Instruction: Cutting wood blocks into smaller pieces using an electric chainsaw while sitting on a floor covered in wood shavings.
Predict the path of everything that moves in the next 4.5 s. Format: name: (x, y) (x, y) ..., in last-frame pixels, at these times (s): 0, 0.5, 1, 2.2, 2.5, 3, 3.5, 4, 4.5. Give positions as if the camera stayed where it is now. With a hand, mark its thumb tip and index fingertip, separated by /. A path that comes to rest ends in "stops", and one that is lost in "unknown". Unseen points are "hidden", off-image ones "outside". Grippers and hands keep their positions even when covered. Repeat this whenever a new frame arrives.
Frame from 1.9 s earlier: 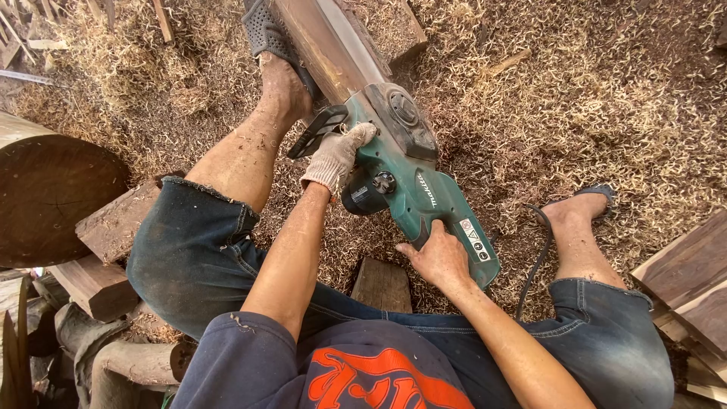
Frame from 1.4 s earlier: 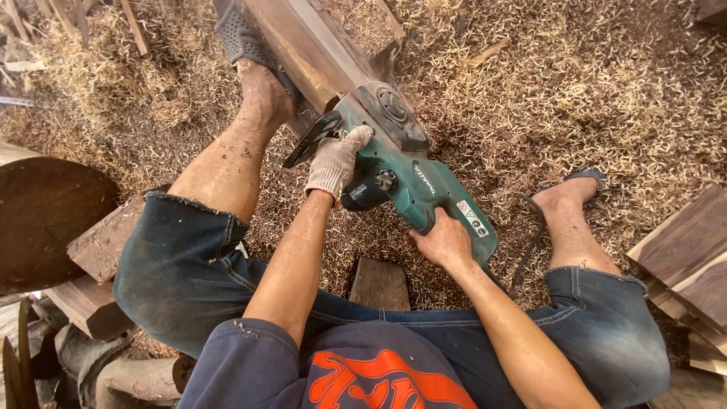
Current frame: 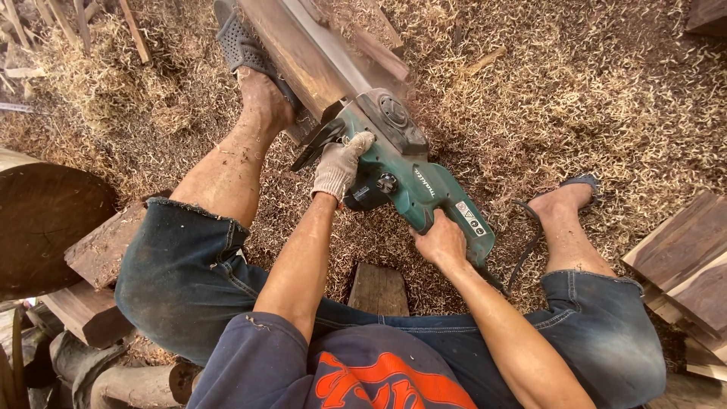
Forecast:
green electric chainsaw: (392, 153) (397, 151) (448, 173) (429, 185) (429, 185) (429, 185) (443, 164) (422, 171) (384, 155)
faceted dark wood block: (298, 57) (298, 57) (298, 57) (285, 21) (260, 49) (298, 46) stops
left hand: (359, 156)/(369, 140) (391, 146)/(363, 169) (449, 189)/(423, 189) (313, 40)/(286, 66) (283, 67)/(272, 98) (361, 95)/(343, 100) (465, 169)/(433, 174) (423, 167)/(400, 185) (378, 148)/(361, 171)
right hand: (413, 231)/(432, 218) (417, 237)/(438, 218) (403, 257)/(424, 254) (318, 34)/(340, 22) (300, 73)/(315, 50) (442, 214)/(461, 190) (420, 231)/(433, 196) (430, 259)/(466, 255) (409, 232)/(426, 221)

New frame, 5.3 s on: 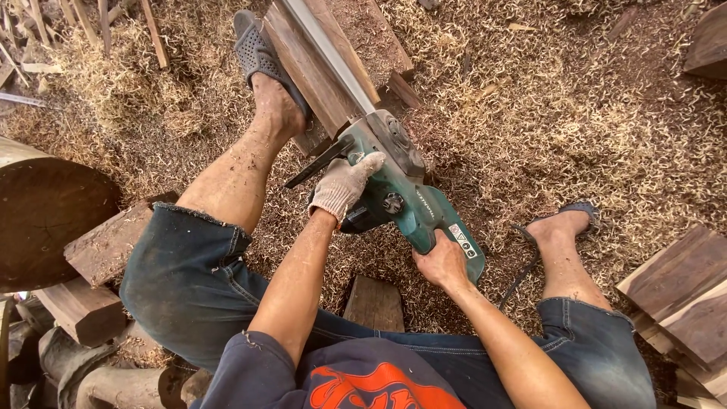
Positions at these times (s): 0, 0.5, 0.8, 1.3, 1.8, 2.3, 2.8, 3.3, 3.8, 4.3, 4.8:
left hand: (383, 158)/(360, 183) (381, 155)/(361, 180) (381, 151)/(361, 177) (381, 149)/(361, 175) (379, 147)/(369, 159) (376, 144)/(370, 155) (373, 146)/(371, 155) (376, 149)/(378, 150) (384, 148)/(375, 164) (383, 146)/(373, 156) (378, 144)/(365, 153)
right hand: (417, 252)/(431, 238) (414, 253)/(429, 240) (413, 253)/(430, 240) (407, 253)/(431, 242) (402, 256)/(431, 246) (397, 258)/(433, 242) (395, 260)/(431, 242) (410, 251)/(432, 239) (413, 249)/(432, 233) (407, 250)/(432, 240) (397, 253)/(426, 244)

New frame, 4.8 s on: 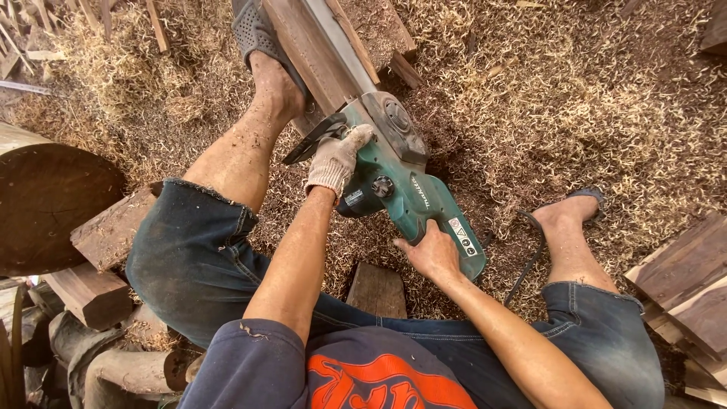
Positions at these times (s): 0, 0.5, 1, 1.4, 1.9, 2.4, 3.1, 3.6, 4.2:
left hand: (372, 129)/(361, 140) (370, 126)/(366, 133) (361, 127)/(366, 129) (367, 129)/(363, 131) (361, 134)/(362, 126) (363, 121)/(368, 123) (366, 125)/(364, 127) (379, 125)/(358, 146) (378, 129)/(360, 156)
right hand: (394, 242)/(424, 234) (394, 247)/(423, 232) (396, 251)/(423, 231) (396, 250)/(422, 234) (396, 248)/(423, 233) (386, 252)/(423, 233) (385, 250)/(423, 233) (405, 240)/(429, 224) (407, 236)/(430, 219)

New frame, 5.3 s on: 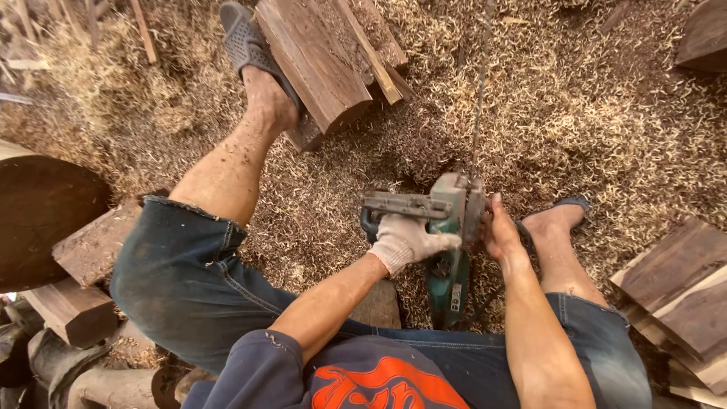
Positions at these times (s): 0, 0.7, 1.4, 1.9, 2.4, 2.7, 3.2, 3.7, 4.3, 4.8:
green electric chainsaw: (450, 216) (425, 227) (422, 219) (435, 213) (453, 206) stops
faceted dark wood block: (312, 62) (312, 62) (312, 62) (312, 62) (305, 72) (314, 78) (318, 67) (343, 98) (421, 191) (403, 249)
thin wood offcut strip: (369, 51) (369, 51) (369, 51) (360, 61) outside outside outside hidden hidden hidden
left hand: (460, 245)/(433, 215) (434, 252)/(404, 228) (440, 227)/(409, 215) (429, 197)/(401, 199) (323, 68)/(248, 70) (320, 72)/(256, 75) (311, 57)/(260, 75) (318, 105)/(311, 106) (350, 183)/(365, 171) (308, 198)/(338, 175)
right hand: (498, 197)/(478, 198) (443, 171)/(466, 132) (518, 69)/(501, 32) (371, 95)/(409, 64) (422, 32)/(423, 20) (409, 19)/outside outside (524, 209)/(536, 179) (412, 274)/(453, 188) (405, 298)/(433, 248)

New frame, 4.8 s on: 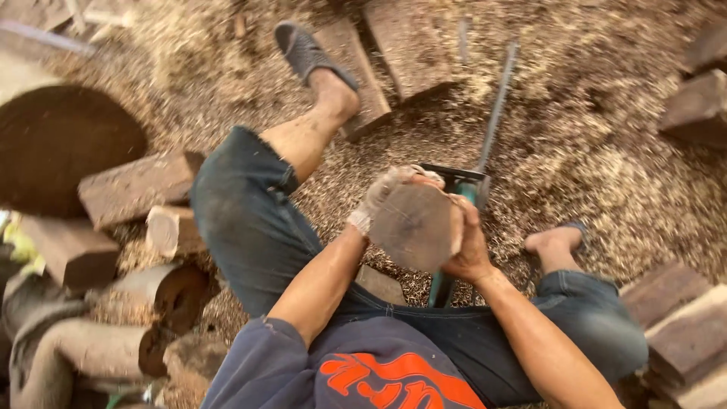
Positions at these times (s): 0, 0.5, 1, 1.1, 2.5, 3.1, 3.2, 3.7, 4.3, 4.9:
faceted dark wood block: (417, 225) (485, 176) (701, 296) outside outside stops
clump of wood shavings: hidden hidden hidden hidden hidden (560, 234) (560, 234) (560, 234) (560, 234) (683, 73)
left hand: (361, 150)/(382, 147) (430, 146)/(435, 159) (445, 201)/(439, 197) (442, 203)/(437, 198) (459, 234)/(442, 210) (436, 187)/(434, 137) (416, 186)/(416, 135) (428, 191)/(430, 144) (585, 143)/(543, 96) (600, 126)/(562, 90)
right hand: (417, 255)/(458, 204) (521, 198)/(523, 183) outside/(709, 314) outside (523, 364)/(538, 377) (515, 393)/(526, 392) (491, 394)/(500, 389) (529, 382)/(523, 370) (664, 196)/outside (642, 177)/(655, 184)

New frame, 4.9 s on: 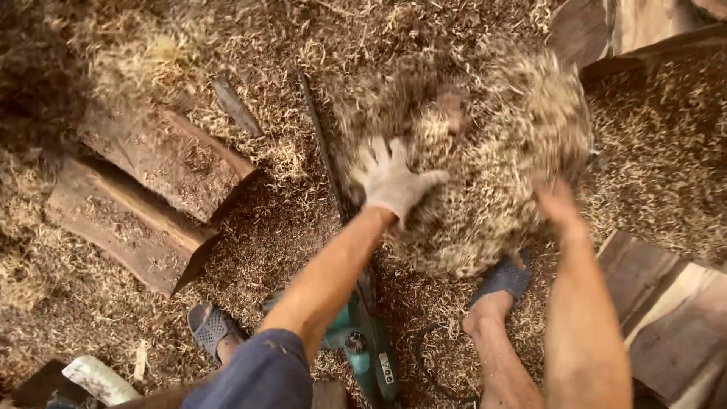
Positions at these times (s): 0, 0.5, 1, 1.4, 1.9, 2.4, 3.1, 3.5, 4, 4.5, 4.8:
clump of wood shavings: (477, 165) outside outside hidden hidden hidden hidden hidden hidden hidden hidden
split log with bark patch: hidden hidden hidden hidden hidden hidden outside outside outside (580, 176) (438, 310)
left hand: (447, 177)/(390, 139) (435, 252)/(430, 251) outside outside/(11, 298) outside/(18, 285) (67, 324)/(47, 323) (388, 308)/(352, 261) (420, 282)/(391, 242) outside/(660, 71) (514, 157)/(512, 160) (384, 284)/(384, 279)
right hand: (528, 177)/(547, 168) (552, 281)/(544, 265) unknown

